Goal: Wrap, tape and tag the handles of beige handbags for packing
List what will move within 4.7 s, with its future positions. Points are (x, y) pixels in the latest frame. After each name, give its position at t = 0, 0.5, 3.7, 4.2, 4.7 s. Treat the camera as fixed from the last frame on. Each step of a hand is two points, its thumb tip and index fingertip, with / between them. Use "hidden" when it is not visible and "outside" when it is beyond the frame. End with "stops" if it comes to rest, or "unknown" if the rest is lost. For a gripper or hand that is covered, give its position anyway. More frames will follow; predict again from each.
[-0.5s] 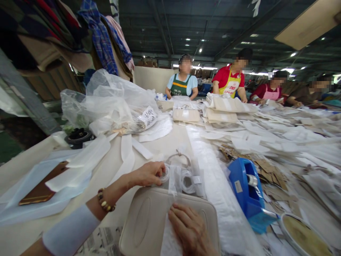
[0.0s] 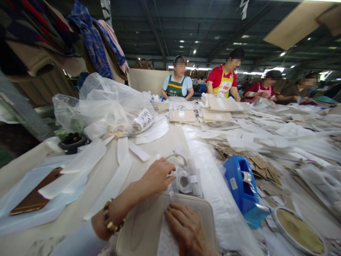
beige handbag: (168, 224) (181, 207) (175, 228) (176, 229) (175, 225)
translucent white wrapping band: (167, 235) hidden outside outside outside
left hand: (172, 179)/(173, 177) (194, 179)/(193, 185) (166, 243)/(176, 199) stops
right hand: (170, 231)/(163, 215) (173, 213)/(165, 214) unknown

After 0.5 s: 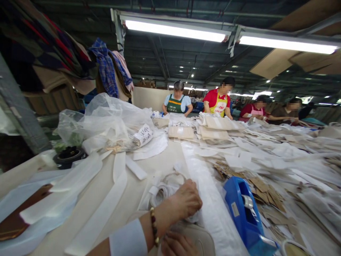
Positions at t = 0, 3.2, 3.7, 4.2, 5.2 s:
beige handbag: (178, 235) outside outside outside outside
left hand: (193, 200)/(192, 207) outside/(173, 225) outside/(174, 226) outside/(173, 224) outside

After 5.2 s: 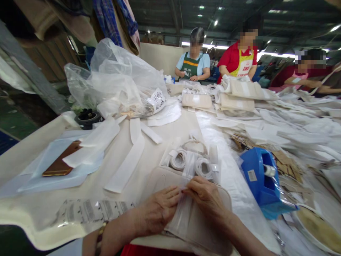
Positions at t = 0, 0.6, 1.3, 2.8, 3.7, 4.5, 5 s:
translucent white wrapping band: (184, 206) (187, 195) (189, 188) (186, 195) (185, 193) (185, 189) (187, 188)
left hand: (176, 216)/(183, 208) (183, 210)/(186, 208) (185, 212)/(191, 207) (182, 214)/(188, 204) (182, 214)/(186, 206) (178, 218)/(187, 206) (177, 215)/(186, 208)
right hand: (185, 187)/(190, 195) (189, 187)/(190, 195) (304, 187)/(296, 191) unknown

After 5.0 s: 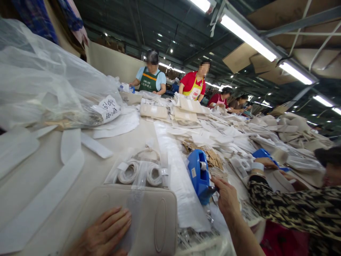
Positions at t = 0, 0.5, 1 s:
left hand: (120, 241)/(132, 227) (121, 241)/(132, 226) (124, 255)/(131, 229)
right hand: (213, 178)/(210, 182) (211, 207)/(210, 211) (162, 227)/(164, 241)

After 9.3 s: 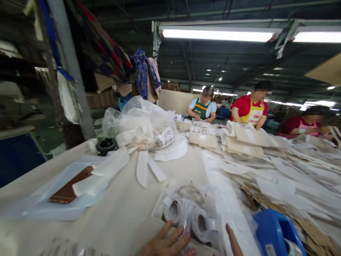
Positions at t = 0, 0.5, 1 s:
beige handbag: (184, 242) (182, 200) (182, 197)
left hand: (182, 255)/(193, 254) (156, 195)/(158, 190) (148, 164)/(140, 160)

